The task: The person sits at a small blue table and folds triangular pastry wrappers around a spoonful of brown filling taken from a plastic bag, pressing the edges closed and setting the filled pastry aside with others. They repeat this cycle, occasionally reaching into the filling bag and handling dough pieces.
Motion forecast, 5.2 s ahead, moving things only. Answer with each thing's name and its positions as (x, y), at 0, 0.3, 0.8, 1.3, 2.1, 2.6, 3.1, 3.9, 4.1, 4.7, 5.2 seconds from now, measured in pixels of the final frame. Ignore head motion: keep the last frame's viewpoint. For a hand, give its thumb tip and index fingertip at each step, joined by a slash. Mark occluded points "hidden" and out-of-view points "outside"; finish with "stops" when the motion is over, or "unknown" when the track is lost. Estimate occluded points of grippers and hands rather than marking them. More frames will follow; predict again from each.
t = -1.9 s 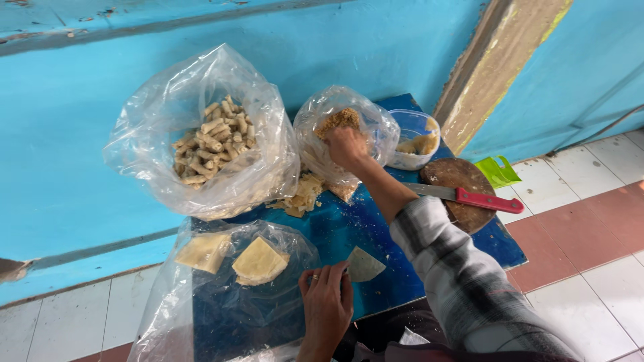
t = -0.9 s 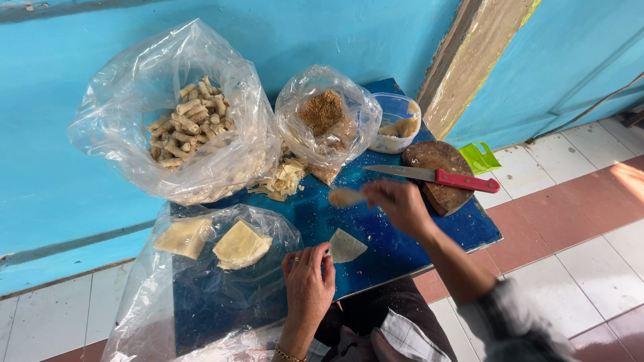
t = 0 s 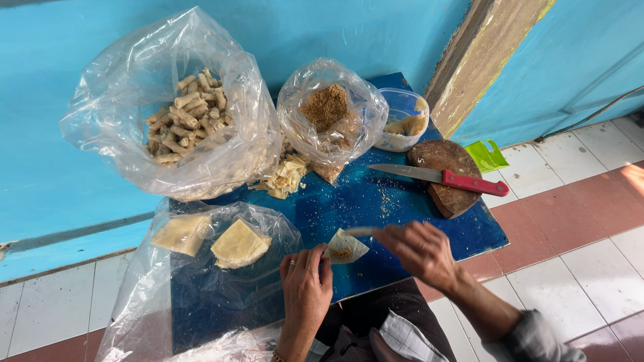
small translucent plastic spoon: (358, 232) (329, 117) (329, 131) stops
triangular pastry wrapper: (346, 247) (346, 247) (345, 247) (339, 246) (338, 239) (338, 237) (339, 237) (337, 231) (336, 230) (300, 184) hidden
left hand: (327, 261)/(323, 244) (326, 258)/(323, 242) (327, 260)/(326, 254) (337, 261)/(332, 247) (333, 244)/(329, 241) (333, 242)/(331, 241) (332, 244)/(334, 239) (334, 235)/(333, 229) (331, 233)/(329, 228) (236, 266)/(239, 262) (219, 267)/(202, 257)
right hand: (389, 238)/(375, 230) (340, 124)/(331, 111) (359, 253)/(367, 244) (344, 261)/(348, 246) (343, 248)/(343, 242) (342, 243)/(344, 237) (344, 239)/(347, 235) (350, 233)/(340, 223) (347, 239)/(336, 227) (297, 211)/(286, 204) (228, 263)/(226, 253)

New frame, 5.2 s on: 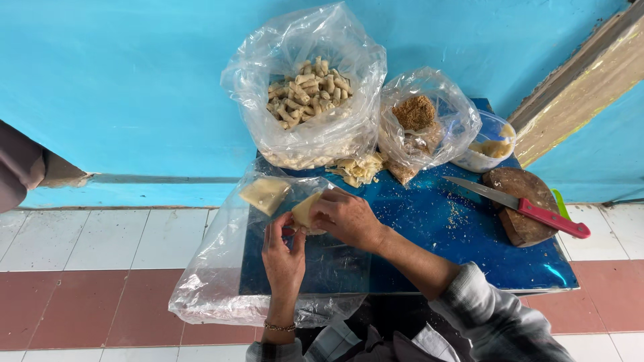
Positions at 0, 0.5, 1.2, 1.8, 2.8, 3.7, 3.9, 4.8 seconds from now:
small translucent plastic spoon: (413, 137) (413, 137) (413, 137) (413, 137) (413, 137) (413, 137) (413, 137) (432, 126)
triangular pastry wrapper: (306, 210) (316, 210) (399, 248) stops
left hand: (304, 227)/(292, 214) (311, 218)/(287, 209) (397, 260)/(395, 249) (398, 257)/(398, 247) (396, 262)/(397, 252) stops
right hand: (316, 225)/(316, 215) (320, 199)/(320, 196) (425, 266)/(412, 249) (469, 165)/(480, 151) (417, 250)/(392, 235) (444, 247)/(417, 234) (452, 163)/(453, 147) (460, 129)/(453, 125)

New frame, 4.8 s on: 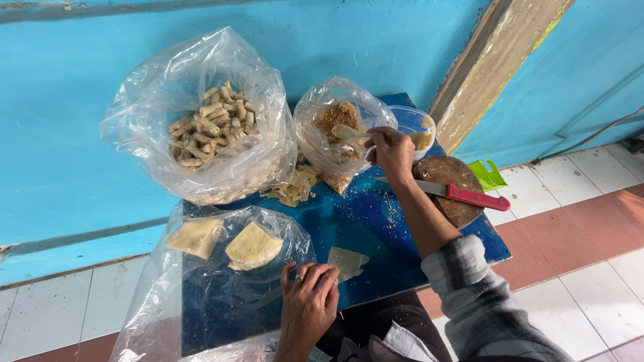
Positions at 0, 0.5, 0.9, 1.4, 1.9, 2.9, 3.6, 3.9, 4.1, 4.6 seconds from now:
small translucent plastic spoon: (352, 134) (341, 135) (331, 132) (338, 131) (353, 130) (370, 265) (348, 137) (339, 142) stops
right hand: (375, 134)/(369, 131) (360, 131)/(352, 130) (337, 126)/(331, 125) (349, 124)/(344, 120) (374, 130)/(368, 128) (401, 283)/(390, 272) (356, 142)/(345, 131) (361, 206)/(361, 201) (368, 261)/(374, 246) (360, 271)/(360, 256)

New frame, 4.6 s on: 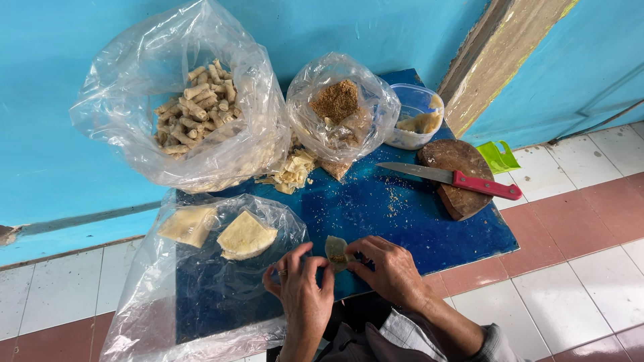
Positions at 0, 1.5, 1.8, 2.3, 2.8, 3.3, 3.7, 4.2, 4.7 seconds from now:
triangular pastry wrapper: (337, 253) (334, 246) (332, 246) (332, 243) (329, 246) (329, 244) (328, 241) (328, 231) (327, 248)
left hand: (331, 269)/(324, 270) (333, 254)/(327, 254) (328, 254)/(328, 251) (328, 251)/(325, 249) (327, 250)/(329, 248) (328, 248)/(326, 243) (328, 247)/(325, 239) (327, 239)/(323, 235) (328, 257)/(325, 250)
right hand: (349, 267)/(350, 251) (337, 253)/(335, 248) (336, 259)/(332, 249) (338, 259)/(337, 249) (332, 246)/(331, 240) (330, 244)/(337, 237) (333, 241)/(331, 237) (336, 235)/(330, 226) (335, 260)/(330, 249)

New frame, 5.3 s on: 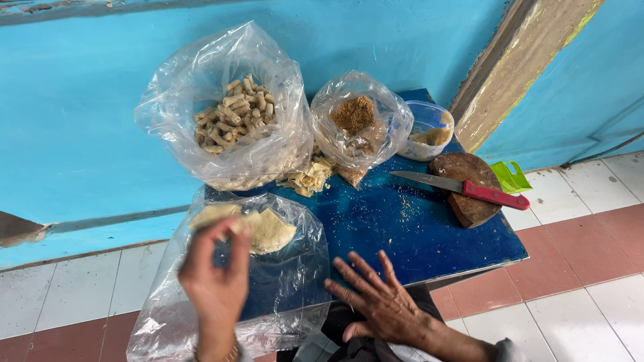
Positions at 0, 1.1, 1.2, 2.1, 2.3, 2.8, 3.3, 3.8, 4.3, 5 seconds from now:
triangular pastry wrapper: hidden hidden hidden (267, 225) (261, 225) (262, 226) (272, 202) (360, 247) (365, 251) (365, 251)
left hand: (244, 233)/(232, 224) (202, 228)/(195, 216) (182, 245)/(173, 234) (248, 235)/(244, 227) (239, 241)/(236, 234) (248, 249)/(244, 240) (265, 250)/(258, 235) (346, 263)/(345, 249) (355, 264)/(353, 251) (401, 202)/(394, 177)
right hand: (341, 340)/(325, 279) (325, 238)/(345, 190) (362, 231)/(379, 188) (282, 244)/(275, 232) (262, 237)/(261, 229) (257, 232)/(263, 226) (268, 198)/(265, 196) (367, 273)/(359, 258) (400, 219)/(422, 174) (472, 189)/(483, 174)

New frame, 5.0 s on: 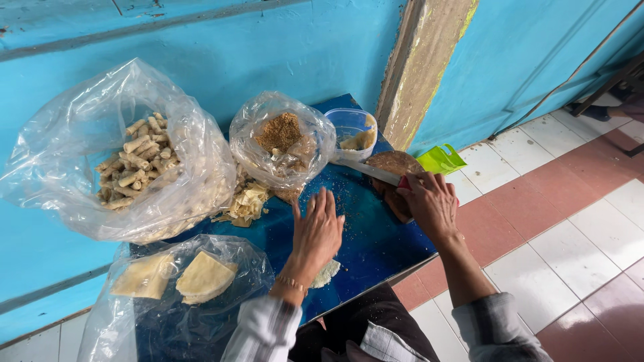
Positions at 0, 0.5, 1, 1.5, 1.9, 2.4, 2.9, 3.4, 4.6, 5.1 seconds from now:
left hand: (339, 218)/(328, 194) (328, 205)/(327, 192) (296, 264)/(303, 237) (296, 297)/(304, 271) (292, 294)/(302, 274) (292, 293)/(304, 273) (292, 294)/(304, 278) (286, 291)/(296, 277) stops
right hand: (402, 192)/(409, 175) (339, 193)/(327, 184) (338, 205)/(317, 207) (363, 215)/(346, 204) (356, 215)/(339, 211) (350, 219)/(347, 213) (361, 223)/(354, 220) (320, 278)/(310, 273) (347, 231)/(345, 228) (365, 228)/(358, 223)

